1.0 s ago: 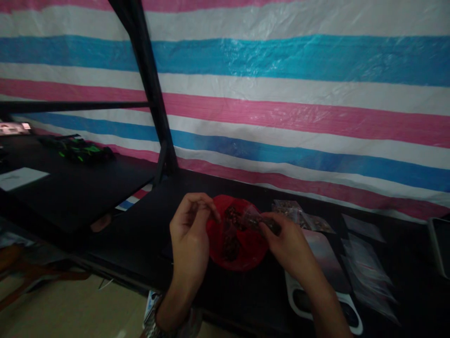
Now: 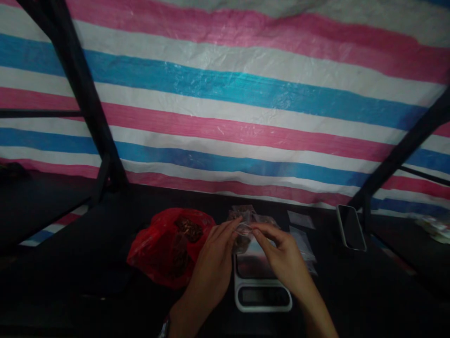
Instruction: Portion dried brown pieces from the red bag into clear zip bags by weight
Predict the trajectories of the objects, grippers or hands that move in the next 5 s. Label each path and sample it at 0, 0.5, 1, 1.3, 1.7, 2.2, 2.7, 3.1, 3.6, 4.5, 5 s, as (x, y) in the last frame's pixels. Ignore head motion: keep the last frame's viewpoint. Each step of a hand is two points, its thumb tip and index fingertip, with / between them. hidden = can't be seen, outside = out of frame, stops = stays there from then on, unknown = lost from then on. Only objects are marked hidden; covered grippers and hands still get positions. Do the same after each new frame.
clear zip bag of dried brown pieces: (242, 238) (260, 249) (261, 250) (261, 250) (261, 250) (248, 242) (207, 247) (201, 245) (199, 245) (198, 247) (200, 231)
left hand: (235, 232)/(246, 221) (242, 233)/(244, 230) (229, 239)/(236, 234) (224, 244)/(234, 242) (225, 243)/(237, 241) (236, 239)/(242, 232) (199, 245)/(204, 240) (196, 244)/(207, 238) (195, 247)/(201, 241) (196, 246)/(207, 238) (195, 234)/(200, 220)
right hand: (252, 229)/(246, 229) (268, 231)/(264, 238) (290, 221)/(284, 222) (277, 221)/(271, 222) (268, 228)/(263, 231) (255, 224)/(255, 228) (202, 218)/(202, 216) (198, 218)/(199, 217) (194, 218)/(196, 218) (195, 219)/(198, 220) (204, 218)/(214, 211)

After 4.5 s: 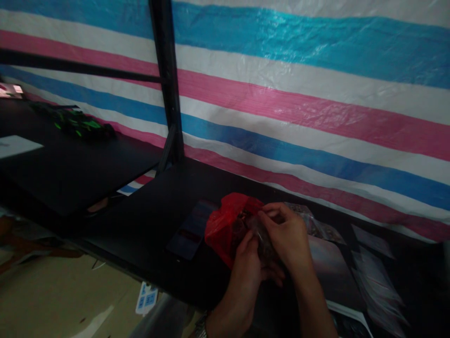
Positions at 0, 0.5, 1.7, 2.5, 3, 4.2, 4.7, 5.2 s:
clear zip bag of dried brown pieces: (262, 238) (273, 226) (350, 270) (338, 267) (325, 251) (289, 213) hidden hidden
red plastic bag: (233, 228) (233, 228) (233, 228) (233, 228) (233, 228) (255, 235) (261, 239) (267, 242)
left hand: (259, 236)/(265, 230) (263, 226)/(264, 210) (303, 243)/(316, 240) (312, 245)/(307, 234) (311, 238)/(311, 238) (238, 222)/(242, 203) unknown
right hand: (262, 209)/(262, 210) (284, 214)/(287, 207) (369, 243)/(358, 239) (343, 247)/(341, 238) (326, 238)/(327, 227) (291, 195)/(293, 193) (210, 211)/(204, 215) (222, 196)/(211, 196)

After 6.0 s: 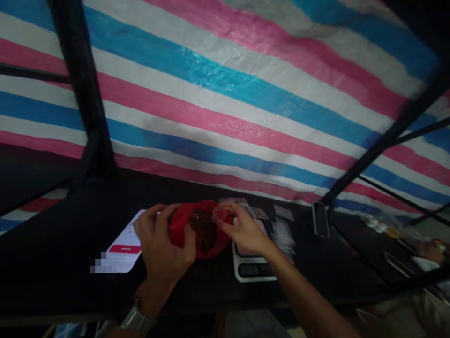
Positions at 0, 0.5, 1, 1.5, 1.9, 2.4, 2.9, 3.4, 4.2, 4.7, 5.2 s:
clear zip bag: hidden hidden hidden (284, 230) (284, 229) (247, 252) (239, 254) (232, 261) (233, 266) (234, 264) (190, 228)
left hand: (186, 220)/(180, 206) (219, 237)/(228, 230) (234, 242)/(246, 236) (237, 243)/(251, 238) (235, 241)/(247, 237) (247, 253)/(249, 232) (241, 260)/(240, 235) (236, 264)/(239, 240) (239, 282)/(240, 249) (239, 273)/(239, 263) (197, 226)/(195, 229)
right hand: (216, 220)/(216, 209) (300, 228)/(295, 224) (287, 239)/(286, 240) (289, 232)/(289, 233) (287, 229)/(285, 232) (246, 253)/(254, 263) (237, 255)/(243, 261) (230, 266)/(236, 267) (236, 270)/(243, 272) (233, 267)/(243, 264) (196, 215)/(198, 209)

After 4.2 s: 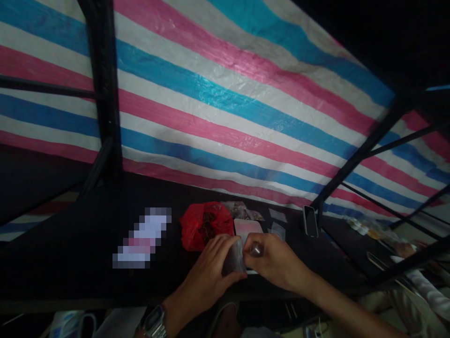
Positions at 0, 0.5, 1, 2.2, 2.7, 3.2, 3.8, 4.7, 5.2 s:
clear zip bag: (237, 256) (237, 255) (197, 227) (189, 216) (185, 219) (183, 220) (178, 213) (211, 222) (213, 224)
left hand: (242, 271)/(242, 242) (242, 262)/(242, 254) (205, 223)/(202, 227) (196, 205)/(197, 211) (189, 205)/(192, 209) (187, 205)/(189, 211) (182, 204)/(180, 205) (208, 224)/(211, 213) (215, 225)/(214, 212)
right hand: (240, 259)/(246, 260) (237, 257)/(245, 255) (202, 216)/(204, 210) (225, 226)/(217, 225) unknown

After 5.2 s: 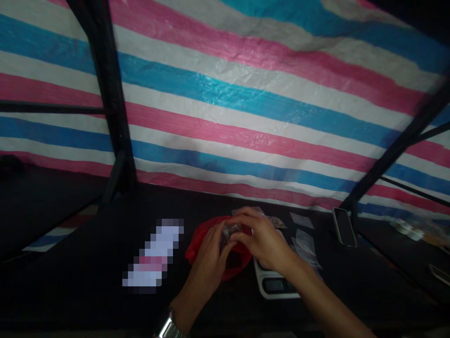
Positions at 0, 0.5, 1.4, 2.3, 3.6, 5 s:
clear zip bag: (228, 237) (224, 240) (224, 284) (204, 245) (217, 246) (196, 237)
left hand: (230, 237)/(229, 222) (231, 240)/(229, 228) (241, 263)/(239, 284) (216, 230)/(213, 234) (223, 248)/(225, 235) (209, 220)/(199, 220)
right hand: (234, 234)/(225, 228) (232, 235)/(221, 227) (250, 256)/(233, 250) (240, 255)/(230, 242) (234, 247)/(209, 234) (223, 236)/(212, 228)

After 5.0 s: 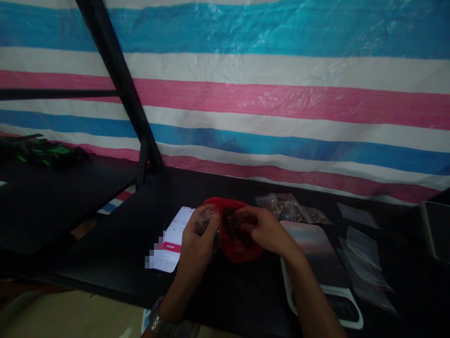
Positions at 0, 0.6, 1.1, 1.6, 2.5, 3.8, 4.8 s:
clear zip bag: (209, 228) (232, 230) (215, 229) (222, 229) (220, 253) (236, 250) (222, 237)
left hand: (222, 211)/(215, 208) (241, 226)/(240, 214) (231, 223)/(224, 213) (233, 225)/(229, 210) (225, 241)/(223, 225) (245, 257)/(246, 235) (237, 236)/(224, 210)
right hand: (243, 226)/(231, 216) (248, 228)/(217, 222) (248, 222)/(239, 212) (257, 222)/(246, 209) (259, 237)/(237, 223) (277, 252)/(257, 238) (259, 240)/(247, 224)

